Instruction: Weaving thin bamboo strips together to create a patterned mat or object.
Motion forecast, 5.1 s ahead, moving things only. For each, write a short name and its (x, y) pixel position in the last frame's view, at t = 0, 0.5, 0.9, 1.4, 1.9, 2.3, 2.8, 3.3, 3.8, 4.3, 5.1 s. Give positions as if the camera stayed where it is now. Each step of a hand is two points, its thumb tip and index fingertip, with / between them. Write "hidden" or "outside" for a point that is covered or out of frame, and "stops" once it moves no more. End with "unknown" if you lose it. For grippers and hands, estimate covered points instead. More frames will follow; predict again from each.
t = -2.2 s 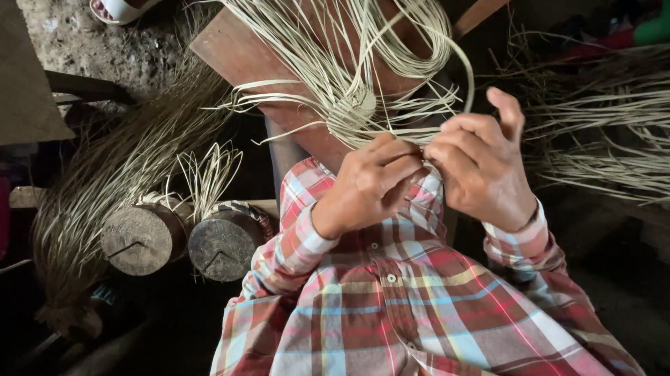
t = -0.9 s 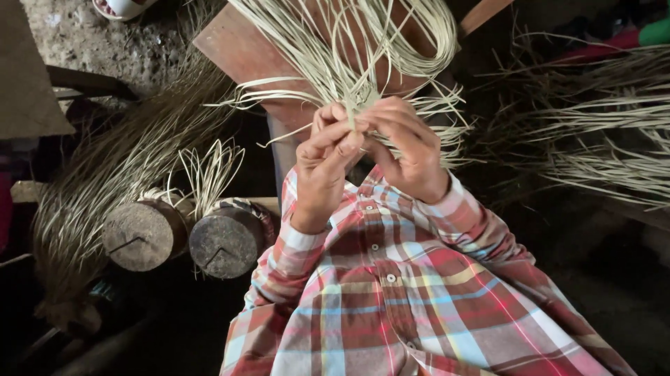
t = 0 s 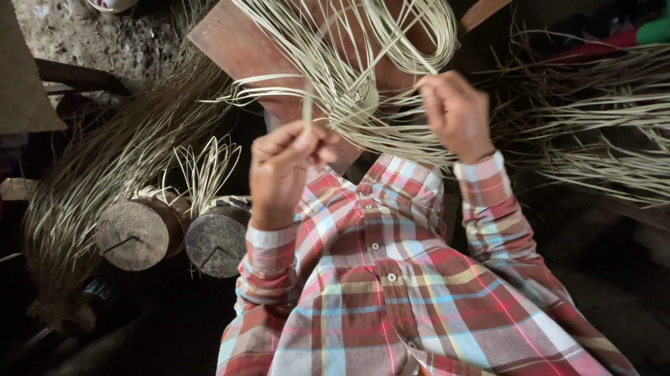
thin bamboo strip: (314, 68) (209, 51) (371, 109) (379, 94) (397, 101) (384, 88) (396, 94) (395, 92) (395, 90) (388, 92) (394, 74)
left hand: (311, 135)/(322, 133) (270, 119)/(277, 121) (366, 142)/(371, 141) (360, 147)/(365, 144) (334, 176)/(324, 189) (351, 142)/(342, 125) (356, 151)/(353, 144) (368, 125)/(373, 123) (369, 124)/(373, 119) (370, 123)/(368, 135) (372, 111)/(371, 118)
right hand: (427, 90)/(421, 88) (484, 70)/(493, 65) (369, 122)/(363, 130) (365, 132)/(359, 130) (422, 62)/(414, 71) (368, 98)/(367, 106) (392, 83)/(389, 90) (378, 99)/(376, 112) (375, 105)/(374, 118) (407, 74)/(397, 80) (373, 87)/(371, 94)

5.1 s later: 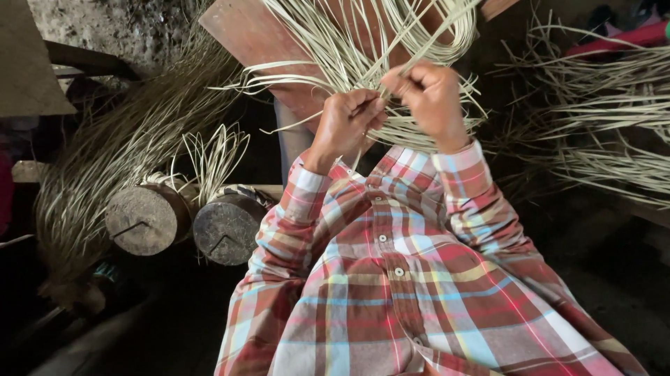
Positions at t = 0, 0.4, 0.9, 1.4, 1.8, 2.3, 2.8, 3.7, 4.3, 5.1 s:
small woven bamboo piece with long loose ends: (365, 84) (365, 84) (365, 84) (365, 84) (365, 84) (365, 84) (352, 97) (350, 100) (355, 94) (341, 103)
thin bamboo strip: (408, 65) (406, 66) (395, 83) (382, 82) (365, 82) (315, 105) (345, 101) (344, 103) (345, 92) hidden
left hand: (384, 103)/(382, 110) (381, 105)/(381, 115) (358, 126)/(360, 130) (355, 131)/(359, 136) (347, 128)/(350, 122) (272, 119)/(266, 112) (339, 113)/(335, 115) (341, 112)/(343, 111) (332, 109)/(335, 109) (343, 108)/(343, 103)
right hand: (387, 78)/(384, 85) (380, 81)/(393, 103) (424, 31)/(422, 40) (402, 41)/(402, 55) (354, 123)/(351, 118) (366, 93)/(369, 97) (355, 83)/(362, 89) (358, 83)/(363, 89) (374, 93)/(374, 43) (338, 103)/(338, 102)

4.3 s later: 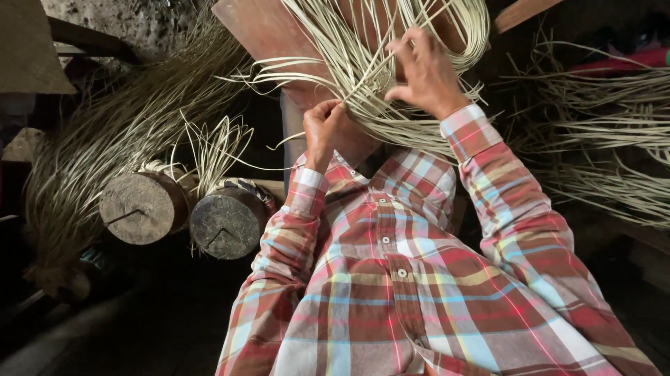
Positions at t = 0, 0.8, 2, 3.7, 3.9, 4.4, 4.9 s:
small woven bamboo piece with long loose ends: (372, 89) (358, 97) (362, 99) (380, 98) (373, 106) (369, 107) (364, 106)
left hand: (342, 104)/(345, 104) (353, 104)/(354, 99) (351, 107)/(355, 105) (357, 107)/(359, 104) (355, 109)/(358, 104) (353, 109)/(354, 105) (356, 108)/(359, 107)
right hand: (384, 91)/(390, 40) (349, 98)/(348, 97) (351, 107)/(349, 103) (384, 69)/(370, 66) (363, 102)/(358, 97) (355, 109)/(355, 106) (346, 103)/(358, 102)

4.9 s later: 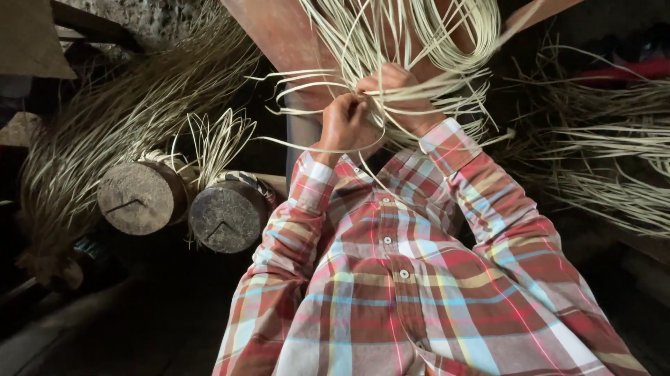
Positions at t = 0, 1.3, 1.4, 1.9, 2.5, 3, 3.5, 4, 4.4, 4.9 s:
small woven bamboo piece with long loose ends: (374, 102) (375, 106) (376, 110) (377, 109) (375, 109) (379, 108) (377, 107) (377, 103) (379, 100) (387, 96)
left hand: (363, 105)/(366, 104) (363, 104)/(368, 103) (362, 105)/(366, 106) (364, 102)/(367, 100) (362, 100)/(362, 106) (366, 102)/(364, 108) (363, 95)/(364, 104) (367, 91)/(371, 88) (365, 86)/(361, 84) (383, 88)/(369, 85)
right hand: (354, 99)/(366, 99) (368, 100)/(360, 93) (365, 96)/(365, 99) (368, 92)/(362, 91) (379, 100)/(370, 95) (376, 85)/(368, 84) (386, 87)/(371, 89) (377, 123)/(376, 84) (385, 120)/(387, 115) (479, 119)/(516, 101)

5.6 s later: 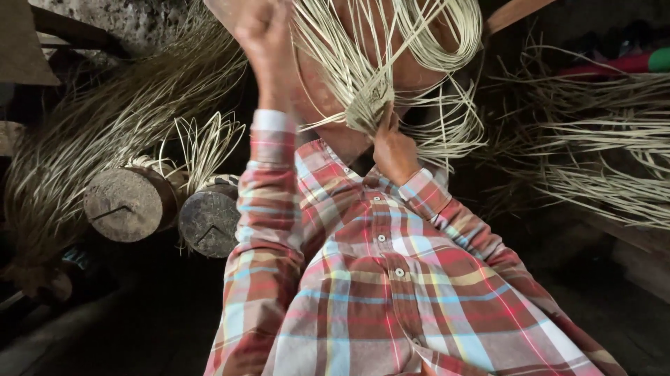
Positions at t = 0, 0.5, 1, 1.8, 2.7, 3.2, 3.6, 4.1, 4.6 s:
small woven bamboo piece with long loose ends: (370, 102) (372, 99) (369, 104) (368, 94) (366, 86) (367, 87) (366, 88) (370, 88) (371, 85)
left hand: (292, 5)/(282, 25) (356, 102)/(340, 121) outside (341, 95)/(339, 99) (339, 90)/(340, 93) (337, 92)/(335, 98) (335, 93)/(335, 96) (323, 86)/(324, 82) (323, 86)/(326, 85)
right hand: (371, 136)/(391, 105) (383, 135)/(388, 101) (368, 135)/(387, 104) (426, 167)/(424, 130) (462, 54)/(457, 57) (472, 53)/(466, 53) (459, 59)/(458, 66) (486, 53)/(481, 52) (477, 44)/(478, 47)

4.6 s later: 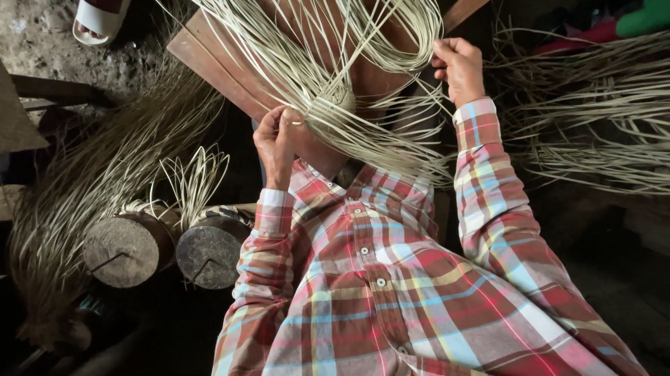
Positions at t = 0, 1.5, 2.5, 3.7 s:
thin bamboo strip: (435, 63) (480, 124) (400, 104) (371, 133)
left hand: (287, 111)/(291, 109) (332, 142)/(327, 137) (370, 127)/(375, 122) (332, 165)/(326, 172)
right hand: (434, 43)/(436, 46) (526, 90)/(523, 88) (401, 136)/(407, 134) (392, 117)/(390, 121)

